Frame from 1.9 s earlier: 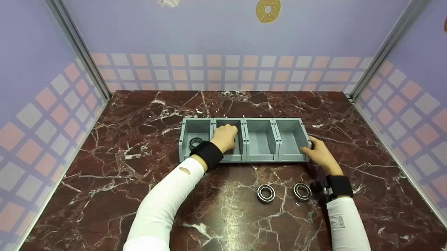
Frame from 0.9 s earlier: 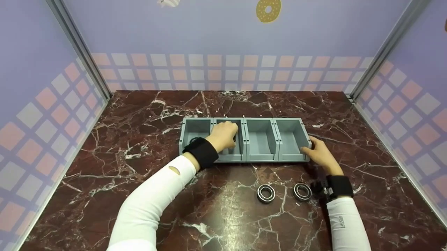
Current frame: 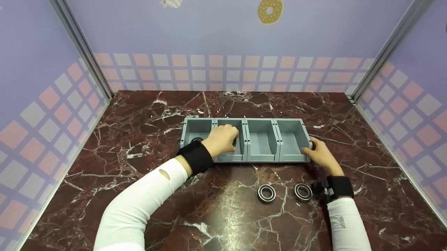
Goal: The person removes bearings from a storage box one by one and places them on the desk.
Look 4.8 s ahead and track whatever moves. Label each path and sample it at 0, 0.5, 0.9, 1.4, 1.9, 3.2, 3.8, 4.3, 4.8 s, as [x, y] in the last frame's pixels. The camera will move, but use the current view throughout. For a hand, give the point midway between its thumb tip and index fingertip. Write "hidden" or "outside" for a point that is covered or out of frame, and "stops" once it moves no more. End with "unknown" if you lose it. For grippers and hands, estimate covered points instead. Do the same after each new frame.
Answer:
black and silver ball bearing: [234, 142] [236, 148] [236, 155] [236, 165] [236, 174] [235, 192] stops
left hand: [231, 142] [233, 149] [233, 155] [235, 166] [235, 175] [233, 193] stops

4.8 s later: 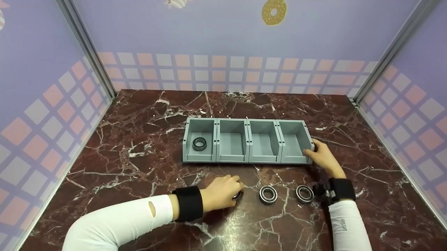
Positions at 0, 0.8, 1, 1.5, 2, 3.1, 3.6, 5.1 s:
left hand: [233, 194] [236, 194] [236, 192] [233, 175] [226, 157] [202, 132] [200, 133] [203, 139]

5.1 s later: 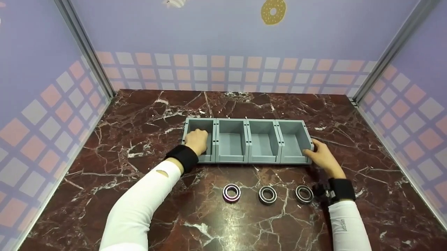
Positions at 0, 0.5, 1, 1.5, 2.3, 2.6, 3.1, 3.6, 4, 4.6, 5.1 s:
black and silver ball bearing: hidden hidden hidden hidden [208, 140] [208, 138] [206, 135] [201, 136] [200, 142] [199, 153] [201, 166]
left hand: [202, 139] [202, 140] [202, 141] [203, 141] [205, 139] [205, 138] [204, 134] [201, 135] [201, 141] [200, 153] [202, 166]

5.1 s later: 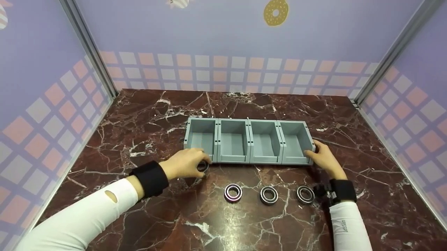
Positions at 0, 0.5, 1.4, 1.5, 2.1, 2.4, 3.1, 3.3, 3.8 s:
black and silver ball bearing: [203, 166] [203, 179] [202, 187] stops
left hand: [204, 166] [203, 179] [204, 187] [204, 187] [204, 187] [204, 187] [204, 188] [205, 187] [207, 179]

